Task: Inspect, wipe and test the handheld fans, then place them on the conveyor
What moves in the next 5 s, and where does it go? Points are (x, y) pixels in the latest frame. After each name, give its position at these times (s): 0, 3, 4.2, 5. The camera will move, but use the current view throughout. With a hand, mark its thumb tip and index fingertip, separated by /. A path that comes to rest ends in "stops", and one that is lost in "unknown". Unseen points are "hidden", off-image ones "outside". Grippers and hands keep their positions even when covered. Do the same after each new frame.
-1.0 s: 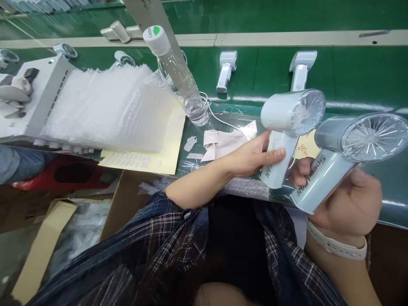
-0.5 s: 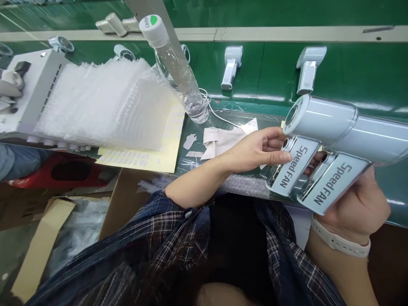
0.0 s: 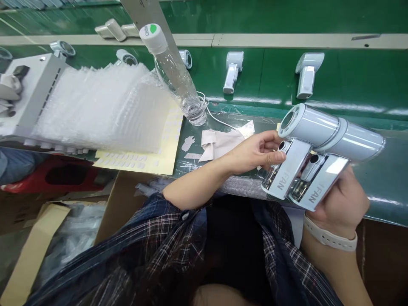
light blue handheld fan: (298, 146) (231, 137) outside hidden
light blue handheld fan: (337, 160) outside outside hidden
light blue handheld fan: (233, 71) (233, 71) hidden (252, 94)
light blue handheld fan: (308, 72) (308, 72) (299, 81) (275, 83)
white charging cable: (219, 120) (219, 120) (219, 120) (245, 174)
left hand: (294, 159)/(284, 149) (222, 214)/(241, 114) unknown
right hand: (332, 157)/(321, 151) (324, 174)/(322, 159) (300, 97)/(303, 86) (257, 157)/(259, 158)

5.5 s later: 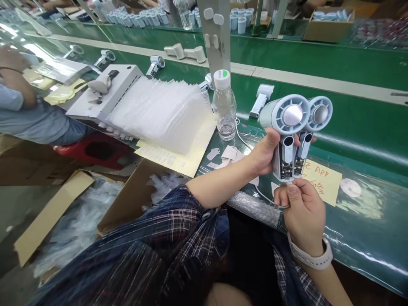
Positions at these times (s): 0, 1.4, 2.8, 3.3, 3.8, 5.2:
light blue handheld fan: (286, 133) (249, 162) (276, 199) (253, 188) (298, 181) (298, 179)
light blue handheld fan: (311, 130) (287, 169) hidden (238, 220) (336, 237) (375, 244)
whitish wiping cloth: (233, 156) hidden (309, 198) (280, 145) (281, 168) (281, 168)
white charging cable: (261, 196) hidden (249, 143) stops
left hand: (273, 128)/(291, 148) (226, 151)/(250, 175) (265, 179)/(279, 219) (240, 176)/(255, 202) (285, 190)/(295, 191) (303, 219)/(294, 185)
right hand: (286, 182)/(284, 188) (261, 165)/(252, 164) (304, 185)/(276, 158) (278, 133)/(281, 136) (308, 218)/(296, 202) (315, 219)/(313, 201)

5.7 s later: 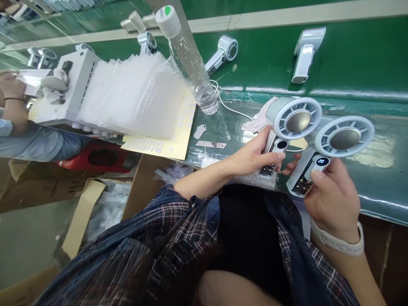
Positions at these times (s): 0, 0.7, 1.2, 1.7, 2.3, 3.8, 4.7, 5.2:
light blue handheld fan: (287, 132) (281, 131) (284, 134) (287, 137) (298, 141) (292, 173) (252, 100) (205, 12)
light blue handheld fan: (328, 151) (334, 152) (333, 159) (333, 158) (331, 159) (366, 202) hidden hidden
right hand: (311, 168)/(310, 153) (314, 168)/(312, 155) (352, 165)/(311, 159) (358, 164)/(308, 162) (352, 163)/(317, 160) (294, 219)/(354, 195) unknown

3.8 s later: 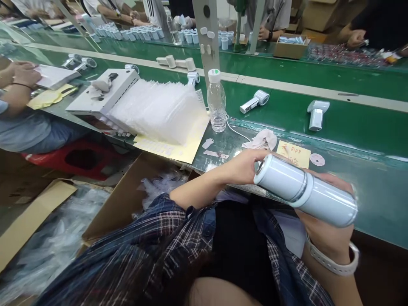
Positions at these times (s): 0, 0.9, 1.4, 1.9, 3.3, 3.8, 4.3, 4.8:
light blue handheld fan: (280, 177) (260, 119) (246, 80) (262, 129) (365, 157) stops
light blue handheld fan: (328, 201) hidden hidden (398, 194) outside outside hidden hidden
light blue handheld fan: (256, 101) (256, 101) (256, 101) (256, 101) (272, 128) (264, 122) (264, 117) (261, 115)
light blue handheld fan: (317, 114) (317, 114) (317, 114) (317, 114) hidden (276, 122) (281, 113) (279, 113)
white charging cable: (237, 132) (237, 132) (237, 132) (237, 132) (237, 132) (237, 132) (253, 175) (258, 171)

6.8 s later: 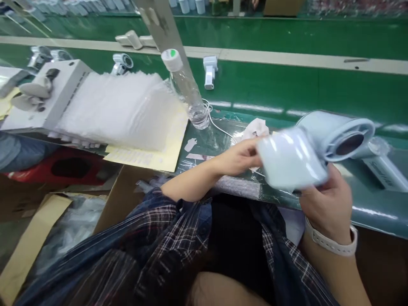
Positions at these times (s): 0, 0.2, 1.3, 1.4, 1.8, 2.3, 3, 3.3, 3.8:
light blue handheld fan: (290, 160) (266, 136) (276, 143) (275, 143) (268, 143) (270, 144) (265, 153) (258, 148) (264, 153)
light blue handheld fan: (335, 140) (324, 156) (324, 165) (322, 164) (312, 168) (308, 166) (296, 164) (283, 155) (287, 154)
left hand: (279, 162)/(279, 152) (272, 154)/(274, 144) (278, 182)/(274, 157) (279, 180)/(272, 155) (276, 163)/(268, 152) (277, 165)/(268, 153) (248, 144)/(266, 166) (244, 144)/(265, 161) (252, 159)/(276, 165)
right hand: (284, 172)/(292, 162) (294, 176)/(298, 166) (299, 188)/(297, 173) (299, 187)/(296, 173) (298, 181)/(292, 175) (296, 181)/(289, 174) (285, 176)/(284, 156) (285, 171)/(283, 166) (284, 170)/(280, 169)

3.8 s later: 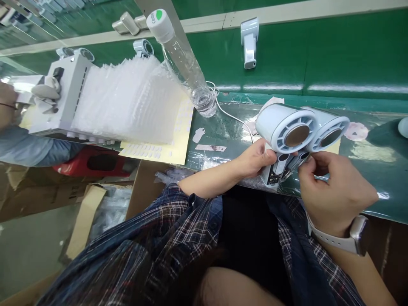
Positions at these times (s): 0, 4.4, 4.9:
light blue handheld fan: (285, 140) hidden (271, 139)
light blue handheld fan: (319, 140) (303, 131) (293, 136)
right hand: (311, 159)/(304, 158) (287, 156)/(308, 146) outside

